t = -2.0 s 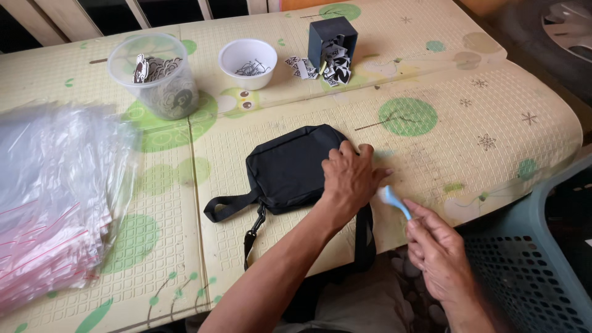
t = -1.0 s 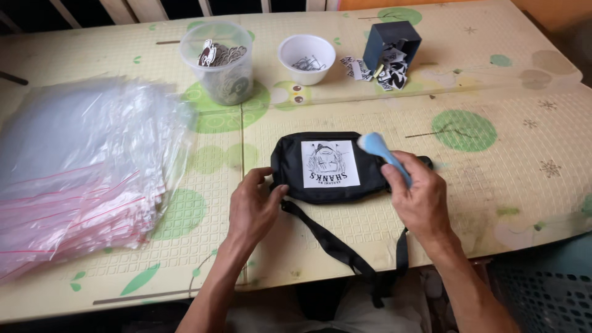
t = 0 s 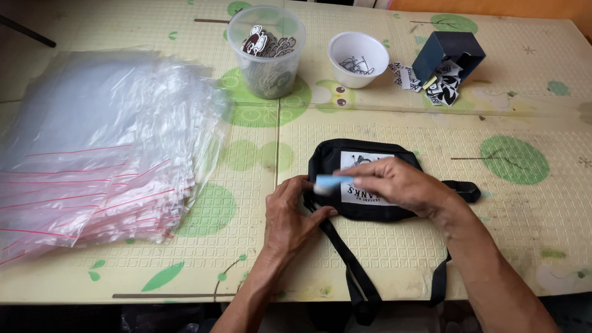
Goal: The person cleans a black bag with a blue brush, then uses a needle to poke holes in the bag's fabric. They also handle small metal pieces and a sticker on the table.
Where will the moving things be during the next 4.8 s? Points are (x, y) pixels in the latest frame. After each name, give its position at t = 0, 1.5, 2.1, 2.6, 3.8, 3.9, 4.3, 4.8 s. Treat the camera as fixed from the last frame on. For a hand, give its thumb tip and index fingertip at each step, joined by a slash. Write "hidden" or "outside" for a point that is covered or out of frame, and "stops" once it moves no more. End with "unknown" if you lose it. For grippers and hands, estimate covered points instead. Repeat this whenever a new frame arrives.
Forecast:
black sling bag with white printed patch: (365, 179) (374, 181) (374, 182) (375, 183) (369, 184) (370, 184) (376, 184) (377, 185)
blue cleaning brush: (340, 181) (409, 221) (429, 209) (447, 195) (384, 143) (384, 142) (359, 147) (332, 134)
left hand: (336, 213)/(314, 188) (341, 213)/(323, 183) (341, 214)/(324, 184) (341, 215)/(322, 185) (330, 177)/(317, 152) (326, 178)/(329, 159) (342, 186)/(334, 167) (341, 187)/(332, 169)
right hand: (360, 183)/(341, 174) (419, 220)/(396, 217) (436, 208)/(412, 200) (457, 199)/(437, 189) (386, 153)/(385, 131) (386, 153)/(386, 130) (367, 160)/(356, 143) (342, 141)/(326, 124)

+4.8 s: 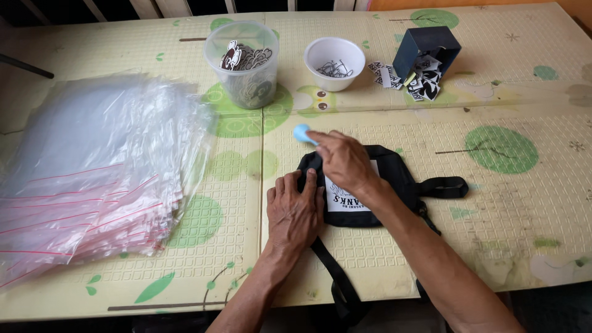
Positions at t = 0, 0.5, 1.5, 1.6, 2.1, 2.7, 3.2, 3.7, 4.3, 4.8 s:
blue cleaning brush: (311, 139) (381, 141) (419, 141) (420, 140) (415, 143) (471, 224) (429, 237) (421, 206) (353, 223) (463, 223)
left hand: (321, 190)/(311, 173) (323, 188)/(313, 173) (402, 150)/(378, 149) (402, 144)/(378, 146) (382, 155)/(372, 158) (405, 162)/(383, 163) (385, 202)/(377, 204) (378, 186)/(363, 188) (380, 174)/(361, 181) (376, 171)/(357, 181)
right hand: (321, 144)/(304, 130) (391, 147)/(377, 133) (424, 152)/(415, 135) (425, 150)/(417, 133) (421, 152)/(411, 135) (484, 245)/(472, 213) (434, 258)/(431, 228) (423, 228)/(423, 200) (353, 232)/(352, 219) (468, 241)/(466, 215)

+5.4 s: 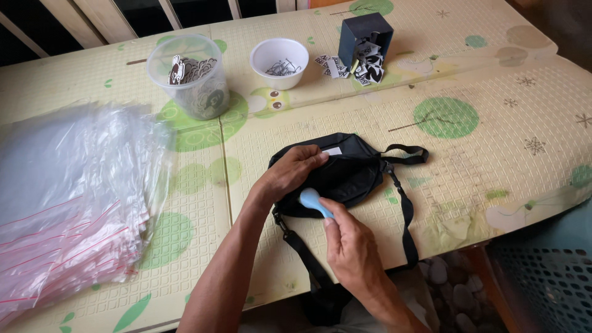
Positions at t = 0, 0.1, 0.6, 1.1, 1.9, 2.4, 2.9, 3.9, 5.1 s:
blue cleaning brush: (322, 208) (314, 212) (424, 195) (355, 209) (334, 203) (281, 223) (276, 224) (410, 187) (433, 152)
left hand: (327, 155)/(313, 167) (328, 155)/(313, 168) (332, 159)/(336, 179) (295, 203)/(296, 186) (280, 226)/(264, 206) (267, 226)/(268, 211) (272, 236)/(265, 209) (318, 224)/(301, 200) (291, 197)/(288, 202)
right hand: (329, 219)/(321, 200) (320, 223)/(312, 203) (429, 211)/(427, 187) (361, 227)/(356, 202) (348, 222)/(336, 197) (297, 239)/(282, 215) (296, 241)/(280, 216) (419, 202)/(411, 180) (438, 172)/(439, 162)

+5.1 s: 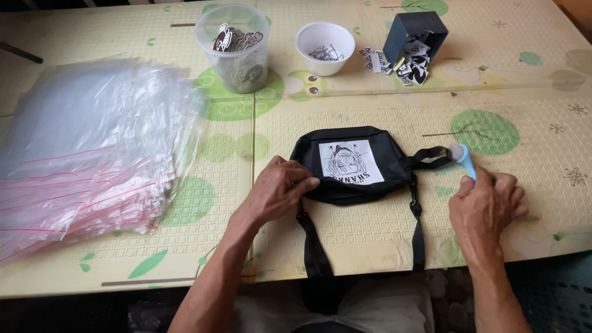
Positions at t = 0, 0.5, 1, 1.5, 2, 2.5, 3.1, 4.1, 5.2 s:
black sling bag with white printed patch: (351, 166) (352, 165) (351, 166) (352, 166) (351, 165) (350, 163) (351, 160) (343, 154) (347, 159)
blue cleaning brush: (468, 165) (480, 177) stops
left hand: (318, 182)/(312, 187) (314, 174)/(310, 184) (318, 162)/(309, 185) (319, 182)/(318, 186) (383, 188)/(377, 188) (375, 176)/(371, 177) (379, 179)/(373, 178) (371, 172)/(368, 172) (373, 185)/(372, 173)
right hand: (468, 185)/(471, 176) (308, 198)/(311, 195) (304, 196)/(309, 199) (376, 211)/(386, 213) (411, 203)/(411, 201) (383, 187)/(386, 180) (395, 182)/(428, 160) (394, 170)/(404, 144) (399, 190)/(411, 184)

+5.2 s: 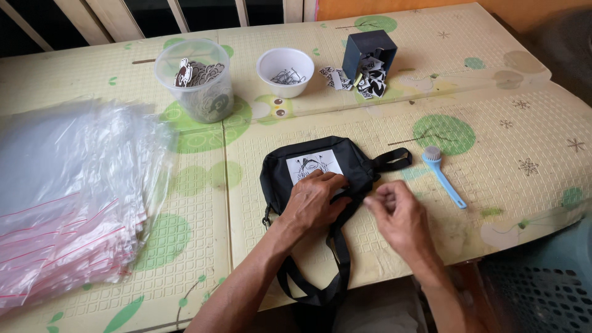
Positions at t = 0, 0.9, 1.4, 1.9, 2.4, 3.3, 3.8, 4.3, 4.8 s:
left hand: (344, 200)/(342, 189) (342, 190)/(345, 187) (348, 195)/(347, 194) (344, 195)/(345, 191) (343, 198)/(345, 196) (348, 197)/(347, 179) (349, 188)/(350, 186) (349, 192)/(350, 178) (357, 189)/(349, 181)
right hand: (369, 202)/(381, 194) (350, 206)/(368, 203) (365, 188)/(380, 181) (359, 202)/(377, 192) (371, 177)/(383, 156) (378, 204)/(367, 191) (369, 179)/(381, 176) (371, 190)/(370, 188) (367, 173)/(375, 162)

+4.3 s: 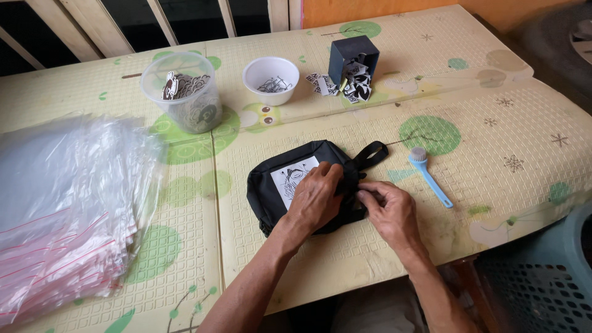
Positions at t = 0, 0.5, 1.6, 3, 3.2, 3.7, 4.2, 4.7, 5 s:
black sling bag with white printed patch: (302, 185) (300, 183) (303, 181) (303, 183) (304, 183) (301, 183) (298, 183) (291, 184) (290, 183)
left hand: (338, 195)/(338, 181) (345, 192)/(337, 185) (352, 198)/(336, 189) (308, 220)/(310, 204) (307, 218)/(308, 207) (306, 226)/(306, 211) (296, 220)/(300, 215) (303, 209)/(302, 202) (326, 204)/(333, 198)
right hand: (359, 193)/(358, 190) (355, 176)/(363, 164) (357, 184)/(367, 180) (349, 190)/(360, 179) (318, 215)/(326, 220) (315, 218)/(320, 221) (350, 198)/(359, 197) (352, 185)/(353, 188) (317, 170)/(315, 169)

